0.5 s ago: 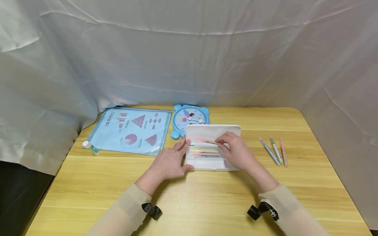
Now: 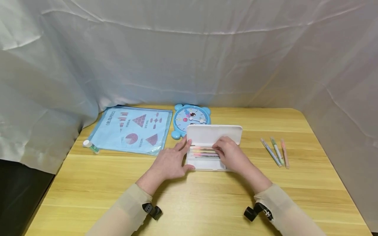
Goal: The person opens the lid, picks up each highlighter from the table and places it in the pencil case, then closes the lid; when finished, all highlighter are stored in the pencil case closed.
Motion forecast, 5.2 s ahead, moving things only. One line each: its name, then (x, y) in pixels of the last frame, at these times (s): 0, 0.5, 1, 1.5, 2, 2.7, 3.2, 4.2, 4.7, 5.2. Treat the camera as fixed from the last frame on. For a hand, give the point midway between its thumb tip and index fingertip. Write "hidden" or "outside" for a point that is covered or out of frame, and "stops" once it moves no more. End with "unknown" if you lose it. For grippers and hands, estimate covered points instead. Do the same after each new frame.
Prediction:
blue highlighter: (270, 152) (270, 152) (270, 152) (270, 152) (270, 152) (271, 152) (271, 154) (266, 135) (248, 134) (221, 147)
right hand: (215, 150) (217, 150) (219, 149) (237, 147) (266, 147) (276, 159) (273, 161) (272, 142) (256, 141) (230, 151)

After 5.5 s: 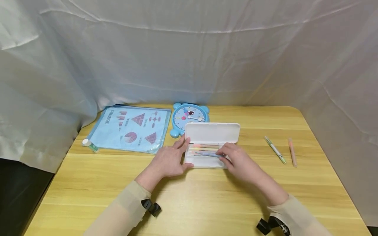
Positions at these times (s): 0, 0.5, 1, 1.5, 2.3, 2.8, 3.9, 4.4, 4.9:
blue highlighter: (209, 155) (205, 164) stops
green and white highlighter: (275, 150) (275, 150) (275, 150) (275, 149) (274, 148) (275, 150) (259, 134) (238, 136) (219, 143)
right hand: (219, 157) (214, 164) (219, 159) (247, 149) (275, 152) (277, 156) (264, 139) (243, 140) (225, 146)

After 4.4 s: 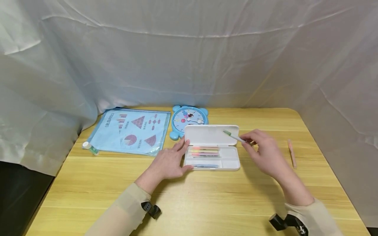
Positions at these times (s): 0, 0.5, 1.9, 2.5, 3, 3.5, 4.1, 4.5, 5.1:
green and white highlighter: (236, 138) (218, 145) (204, 163) stops
peach highlighter: (292, 153) (292, 153) (292, 153) (292, 153) (292, 153) (292, 153) (291, 152) (288, 149) (280, 129)
right hand: (242, 141) (224, 148) (209, 162) (223, 155) (259, 147) (294, 149) (295, 161) (295, 159) (285, 141)

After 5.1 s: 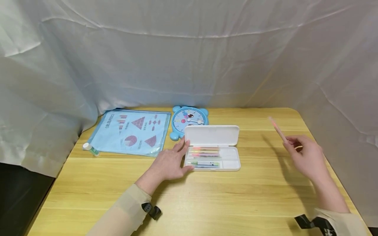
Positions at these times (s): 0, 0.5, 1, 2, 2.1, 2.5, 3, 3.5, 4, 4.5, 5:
peach highlighter: (279, 131) (256, 127) (226, 140) (205, 161) stops
right hand: (285, 141) (265, 138) (234, 146) (214, 161) (213, 162) (213, 163) (213, 162) (213, 163) (223, 149) (242, 126) (239, 131)

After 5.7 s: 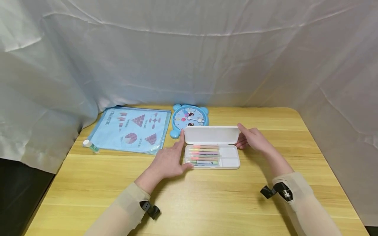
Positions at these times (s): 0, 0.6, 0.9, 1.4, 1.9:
white pencil case: (212, 147) (212, 150) (213, 151) (213, 154) (213, 155)
right hand: (237, 134) (239, 138) (239, 141) (240, 145) (238, 149)

